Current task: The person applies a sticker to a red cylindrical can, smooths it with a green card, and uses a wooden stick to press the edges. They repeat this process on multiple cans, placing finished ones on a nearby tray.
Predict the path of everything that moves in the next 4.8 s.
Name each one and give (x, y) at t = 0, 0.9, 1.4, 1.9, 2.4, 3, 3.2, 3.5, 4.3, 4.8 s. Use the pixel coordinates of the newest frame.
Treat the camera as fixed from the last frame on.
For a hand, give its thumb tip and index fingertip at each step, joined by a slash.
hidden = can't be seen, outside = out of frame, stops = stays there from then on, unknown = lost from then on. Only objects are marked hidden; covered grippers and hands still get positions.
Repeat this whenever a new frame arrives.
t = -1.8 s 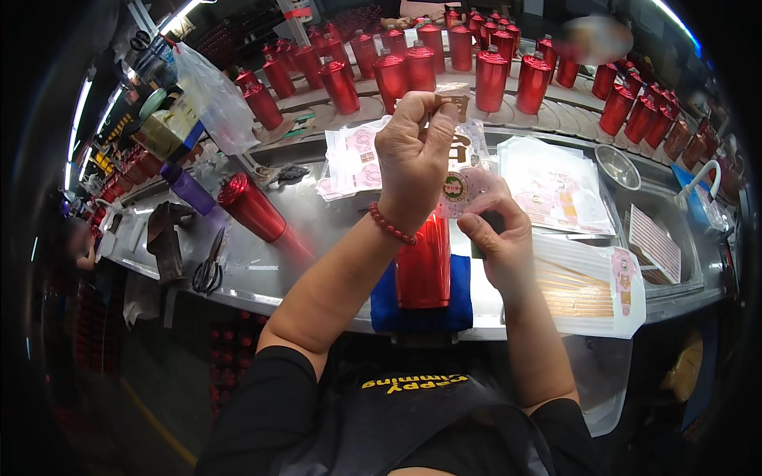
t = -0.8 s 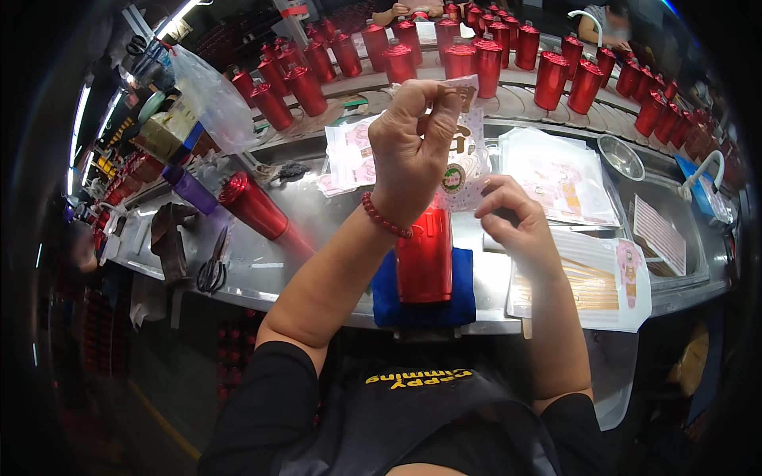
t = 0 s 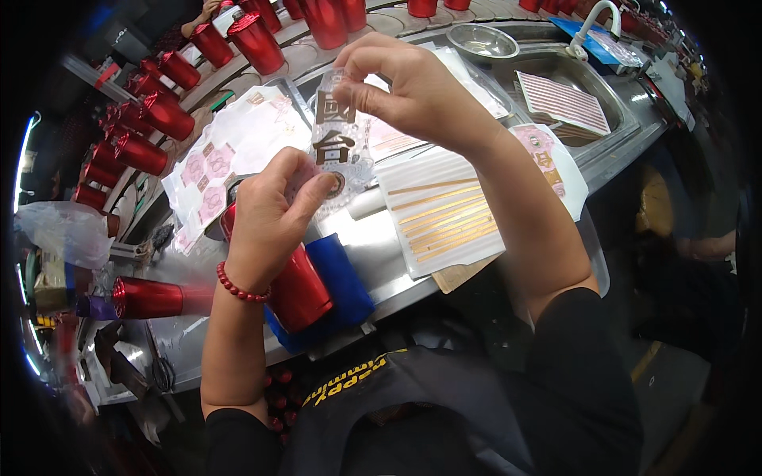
red metallic bottle: (289, 280) (289, 280) (279, 256) (276, 254) (296, 252) (285, 249) (275, 251) (270, 264) (285, 251) (282, 254)
clear sticker with gold characters: (336, 143) (376, 78) (405, 83) (385, 68) (392, 95) (266, 183) (259, 255) (271, 256) (276, 251) (276, 250)
green scraper card: hidden hidden hidden hidden hidden (280, 81) (232, 160) (267, 187) (317, 225) (335, 254)
left hand: (327, 177)/(315, 178) (219, 286)/(200, 263) (261, 321)/(237, 279) (302, 339)/(252, 272) (338, 322)/(258, 269) (324, 306)/(249, 263) (317, 318)/(248, 269) (295, 311)/(260, 268) (327, 330)/(249, 272) (287, 312)/(260, 266)
right hand: (334, 100)/(350, 89) (374, 56)/(379, 49) (411, 69)/(410, 63) (375, 40)/(381, 29) (386, 73)/(391, 69) (254, 126)/(266, 113) (221, 205)/(237, 183) (256, 209)/(262, 199) (304, 249)/(286, 193) (323, 290)/(301, 211)

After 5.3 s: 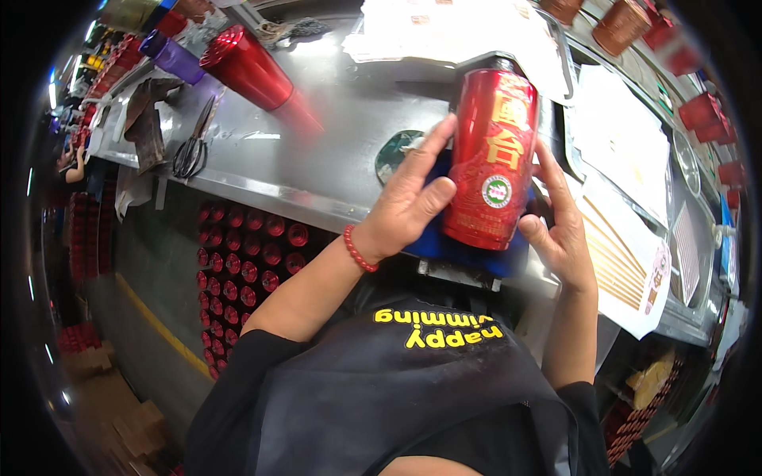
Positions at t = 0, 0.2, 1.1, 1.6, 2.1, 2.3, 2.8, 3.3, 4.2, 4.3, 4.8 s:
clear sticker with gold characters: (504, 151) (505, 151) (500, 158) (497, 159) (487, 147) stops
green scraper card: (539, 205) (539, 201) (534, 195) (532, 192) (521, 189) (529, 189) hidden hidden hidden hidden hidden
left hand: (457, 191)/(451, 121) (453, 187)/(445, 122) (497, 192)/(499, 117) (468, 263)/(443, 140) (459, 236)/(434, 134) (457, 232)/(440, 132) (478, 189)/(482, 115) (490, 163)/(493, 85) (487, 167)/(493, 87) stops
right hand: (513, 224)/(535, 142) (517, 217)/(535, 144) (504, 195)/(516, 127) (513, 211)/(541, 138) (504, 204)/(533, 134) (505, 206)/(534, 133) (493, 199)/(508, 130) (506, 149)/(514, 91) (501, 161)/(519, 97) (509, 157)/(527, 98) (516, 168)/(537, 111)

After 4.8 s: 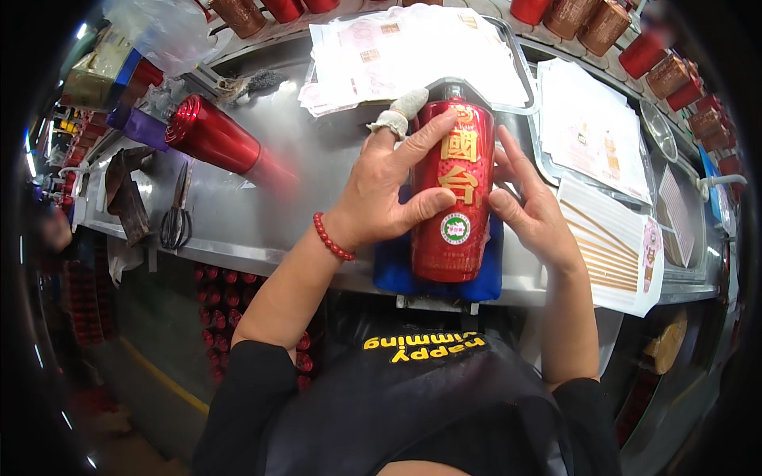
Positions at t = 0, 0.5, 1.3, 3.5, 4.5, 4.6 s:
green scraper card: hidden hidden hidden (502, 227) (493, 115) (492, 114)
left hand: (453, 204)/(453, 118) (444, 221)/(435, 120) (431, 246)/(410, 141) (448, 171)/(461, 132) (434, 171)/(441, 130) (435, 172)/(441, 131)
right hand: (486, 199)/(500, 130) (480, 250)/(499, 157) (469, 261)/(501, 156) (464, 267)/(494, 161) (486, 118)/(487, 92) (483, 117)/(487, 92)

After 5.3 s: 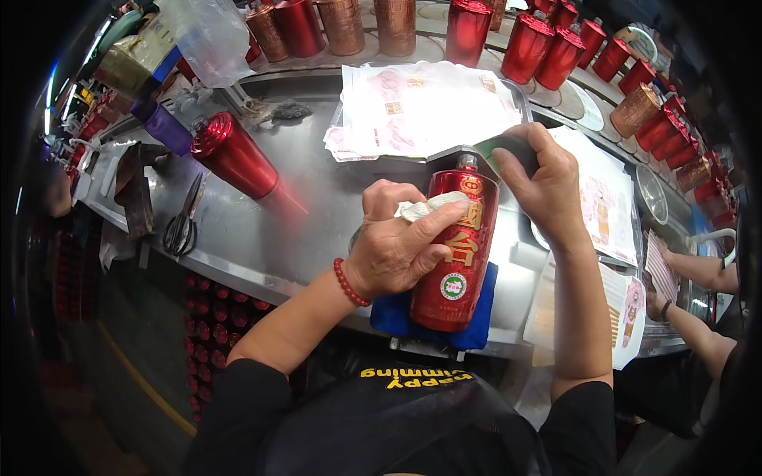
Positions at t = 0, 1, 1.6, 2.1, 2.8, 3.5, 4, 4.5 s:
clear sticker with gold characters: (461, 248) (449, 244) stops
green scraper card: (506, 155) (491, 226) (499, 233) (501, 233) (500, 233) (499, 234) (499, 234) (501, 229)
left hand: (448, 248)/(456, 205) (441, 247)/(442, 188) unknown
right hand: (488, 165)/(496, 152) (492, 210)/(496, 201) (500, 217)/(503, 206) stops

